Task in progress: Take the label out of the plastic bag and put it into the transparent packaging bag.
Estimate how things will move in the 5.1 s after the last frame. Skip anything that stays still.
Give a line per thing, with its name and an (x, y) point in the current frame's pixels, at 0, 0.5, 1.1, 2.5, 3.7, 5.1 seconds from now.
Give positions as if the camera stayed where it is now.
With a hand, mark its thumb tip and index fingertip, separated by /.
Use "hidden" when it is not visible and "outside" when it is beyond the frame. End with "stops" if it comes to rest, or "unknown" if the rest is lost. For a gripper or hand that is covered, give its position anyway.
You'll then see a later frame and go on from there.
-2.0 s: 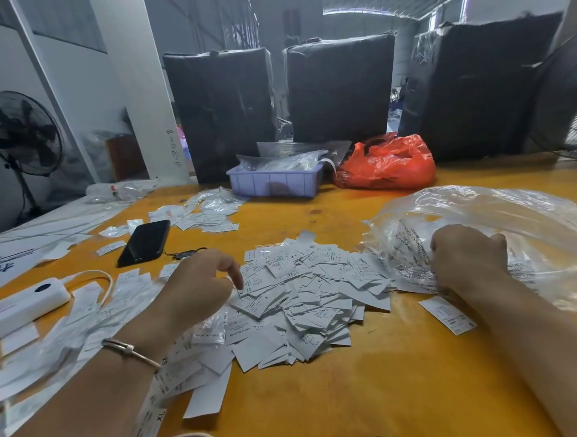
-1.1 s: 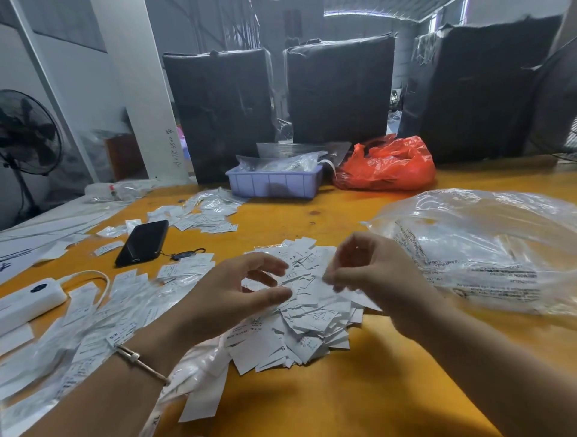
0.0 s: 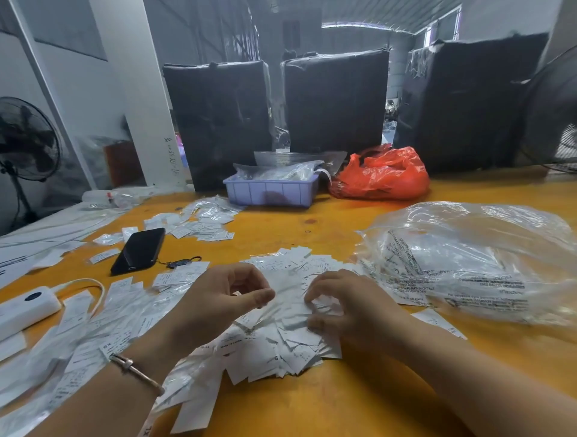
small transparent packaging bag: (283, 288) (275, 288) (267, 283) (279, 299) (288, 293) (280, 312)
white printed label: hidden hidden (307, 303) (297, 277) (317, 265) (281, 312)
left hand: (275, 293)/(270, 297) (266, 304)/(267, 283) (270, 286)/(269, 289) (285, 310)/(295, 302) (289, 305)/(283, 299) (289, 305)/(290, 306)
right hand: (301, 321)/(300, 298) (313, 298)/(305, 295) (316, 304)/(316, 302) (293, 307)/(292, 276) (316, 264)/(316, 255) (308, 289)/(295, 288)

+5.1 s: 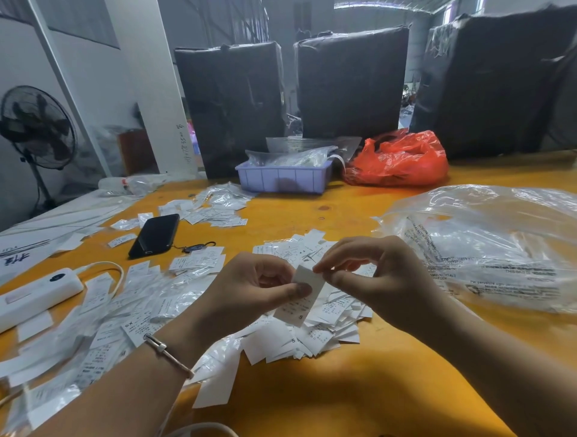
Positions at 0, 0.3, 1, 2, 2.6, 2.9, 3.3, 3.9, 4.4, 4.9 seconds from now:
small transparent packaging bag: (298, 296) (280, 296) hidden hidden hidden hidden hidden hidden hidden hidden
white printed label: (299, 296) (280, 296) hidden hidden hidden hidden hidden hidden hidden hidden
small transparent packaging bag: hidden hidden hidden (376, 247) (311, 281) (310, 272) (284, 264) (271, 262) (286, 266) (292, 273)
white printed label: hidden hidden hidden hidden hidden hidden hidden (330, 302) (352, 270) (354, 254)
left hand: (307, 289)/(307, 289) (297, 278)/(300, 271) (206, 279)/(223, 288) (273, 271)/(285, 271) (308, 290)/(310, 274) (298, 274)/(295, 276) (272, 277)/(270, 268) (279, 272)/(282, 264) (295, 275)/(289, 279) (294, 273)/(295, 275)
right hand: (326, 273)/(314, 272) (335, 260)/(329, 260) (442, 246)/(436, 237) (370, 238)/(372, 238) (329, 265)/(330, 262) (328, 271)/(323, 263) (311, 297)/(313, 281) (330, 285)/(331, 286) (354, 252)/(350, 243) (349, 257)/(343, 228)

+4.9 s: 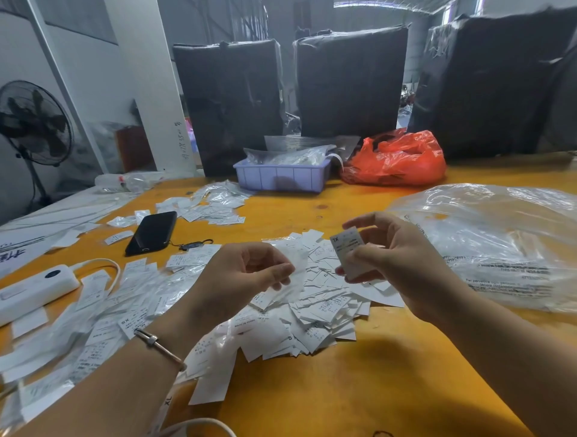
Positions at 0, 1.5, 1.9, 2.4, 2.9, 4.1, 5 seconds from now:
small transparent packaging bag: (289, 270) (303, 285) (303, 284) (302, 287) (299, 289) (298, 290) hidden
white printed label: (352, 252) (318, 245) (320, 240) (320, 259) (323, 271) (298, 290) hidden
left hand: (292, 271)/(292, 273) (304, 291)/(304, 278) (305, 291)/(305, 278) (302, 288)/(302, 278) (300, 285)/(300, 278) (297, 278)/(309, 260) (203, 269)/(218, 271)
right hand: (346, 255)/(341, 226) (322, 251)/(322, 220) (323, 248)/(326, 218) (326, 262)/(320, 242) (331, 275)/(328, 267) (320, 270)/(314, 248) (439, 245)/(429, 229)

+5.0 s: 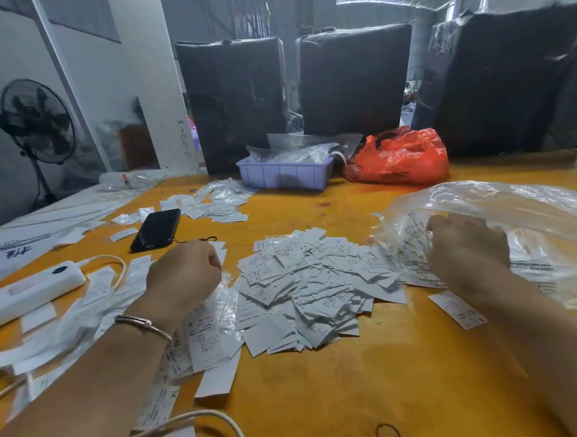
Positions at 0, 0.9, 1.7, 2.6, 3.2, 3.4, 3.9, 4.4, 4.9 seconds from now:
small transparent packaging bag: hidden hidden (302, 275) (282, 266) (289, 275) stops
white printed label: hidden hidden hidden (370, 281) (352, 254) (350, 238) (341, 254) (337, 275) (343, 268)
left hand: (207, 265)/(221, 267) (266, 260)/(274, 259) (297, 266)/(289, 267) (288, 267)/(285, 235) (300, 280)/(299, 253) (303, 281)/(301, 250) (302, 275)/(299, 245) (304, 281)/(302, 256) (303, 277)/(300, 249)
right hand: (442, 242)/(432, 227) (437, 221)/(428, 235) (319, 277)/(319, 258) (354, 280)/(368, 279) (350, 253)/(353, 244) (345, 246)/(342, 242) (334, 265)/(328, 248) (336, 281)/(323, 271) (340, 279)/(331, 268)

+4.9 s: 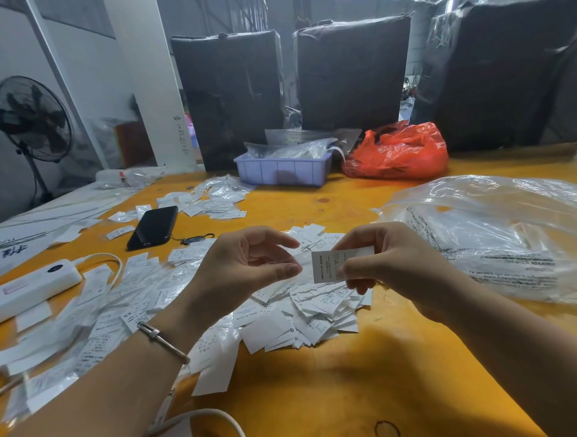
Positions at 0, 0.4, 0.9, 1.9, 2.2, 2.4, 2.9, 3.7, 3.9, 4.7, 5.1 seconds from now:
small transparent packaging bag: (291, 269) (291, 266) (292, 264) (295, 270) (298, 278) (294, 267) (300, 272) (283, 294) (259, 294) hidden hidden
white printed label: (342, 264) (339, 261) (342, 255) (332, 271) (327, 277) (318, 260) (302, 270) (283, 294) (259, 294) hidden hidden
left hand: (301, 273)/(299, 245) (301, 269)/(297, 242) (300, 268)/(296, 240) (302, 273)/(299, 253) (306, 283)/(306, 256) (300, 272)/(297, 249) (303, 273)/(301, 249) (297, 268)/(300, 258) (269, 262)/(280, 259) (209, 262)/(236, 259) (232, 256)/(259, 254)
right hand: (339, 275)/(330, 264) (333, 271)/(331, 262) (338, 264)/(336, 258) (326, 277)/(322, 272) (316, 283)/(316, 273) (335, 258)/(333, 240) (329, 257)/(325, 242) (346, 245)/(336, 246) (406, 233)/(396, 238) (451, 240)/(452, 233) (449, 226)/(438, 236)

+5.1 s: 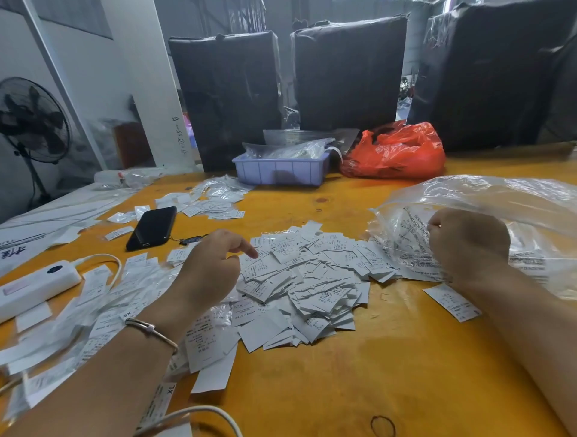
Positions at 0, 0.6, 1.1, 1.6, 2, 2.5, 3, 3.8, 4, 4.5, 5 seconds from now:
small transparent packaging bag: hidden (302, 274) (275, 263) (279, 252) (284, 253) (288, 269) (298, 282) (305, 277) (300, 263) (297, 270) (294, 268)
white printed label: hidden hidden (374, 262) (362, 255) (326, 247) (311, 252) (307, 298) (316, 261) (326, 232) (335, 220) (333, 225)
left hand: (230, 256)/(258, 254) (311, 289)/(311, 268) (291, 269)/(281, 274) (285, 270)/(291, 262) (289, 269)/(291, 259) (304, 285)/(300, 273) (303, 269)/(299, 266) (302, 284)/(301, 289) (293, 263)/(288, 264) (293, 272)/(299, 258) (293, 277)/(294, 251)
right hand: (444, 225)/(434, 235) (311, 288)/(310, 274) (361, 275)/(356, 251) (359, 245)/(357, 245) (327, 236)/(331, 251) (318, 255)/(317, 259) (298, 291)/(310, 288) (320, 251)/(324, 252) (336, 238)/(337, 207) (347, 229)/(344, 231) (343, 239)/(345, 233)

